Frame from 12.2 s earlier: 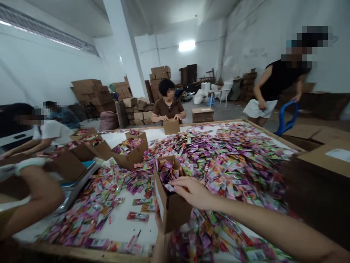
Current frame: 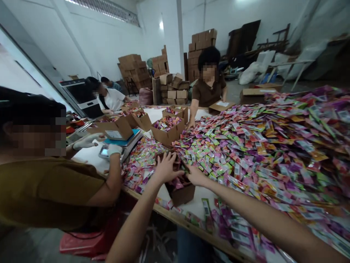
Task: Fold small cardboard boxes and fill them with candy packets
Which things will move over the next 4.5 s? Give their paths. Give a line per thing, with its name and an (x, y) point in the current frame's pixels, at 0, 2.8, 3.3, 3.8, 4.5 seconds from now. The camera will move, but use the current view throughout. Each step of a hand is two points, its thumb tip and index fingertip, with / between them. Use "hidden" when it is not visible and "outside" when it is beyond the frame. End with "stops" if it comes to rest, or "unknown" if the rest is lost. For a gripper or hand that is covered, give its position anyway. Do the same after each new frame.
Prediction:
small cardboard box: (178, 184) hidden hidden (218, 178) (218, 178)
small cardboard box: hidden (324, 212) (281, 204) (256, 206) (258, 203)
right hand: (186, 175)/(180, 168) outside (294, 195)/(293, 179) (285, 217)/(278, 185) (242, 217)/(250, 203)

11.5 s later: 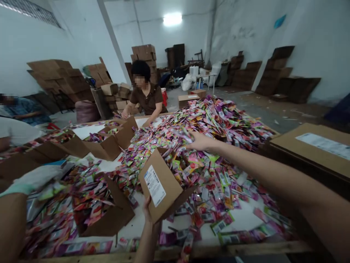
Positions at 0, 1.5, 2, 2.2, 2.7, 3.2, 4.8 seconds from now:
small cardboard box: (101, 205) (101, 205) (87, 197) (81, 194) (68, 187) stops
small cardboard box: (164, 186) (160, 197) (134, 210) (114, 204) (104, 191) stops
handful of candy packets: (187, 140) (153, 180) (136, 196) (136, 196) (136, 196) hidden hidden
left hand: (150, 192)/(153, 188) (146, 206)/(151, 206) unknown
right hand: (186, 150)/(184, 138) (152, 190)/(150, 186) (145, 199)/(146, 193) (124, 196)/(126, 185) (160, 198)/(160, 182) (122, 171)/(118, 165) (205, 190)/(200, 178)

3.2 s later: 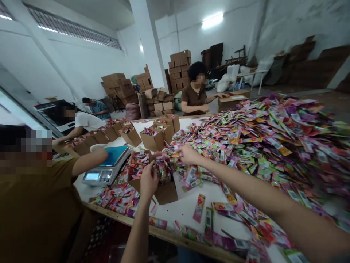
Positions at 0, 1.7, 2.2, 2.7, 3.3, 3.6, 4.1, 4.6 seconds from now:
small cardboard box: outside outside outside hidden hidden hidden (254, 200) (303, 221)
left hand: (156, 170)/(155, 161) (229, 196)/(217, 186) (212, 200)/(208, 192) (223, 205)/(217, 197) (222, 209)/(218, 200) (216, 193)/(232, 189) unknown
right hand: (181, 162)/(175, 156) (274, 204)/(264, 188) unknown

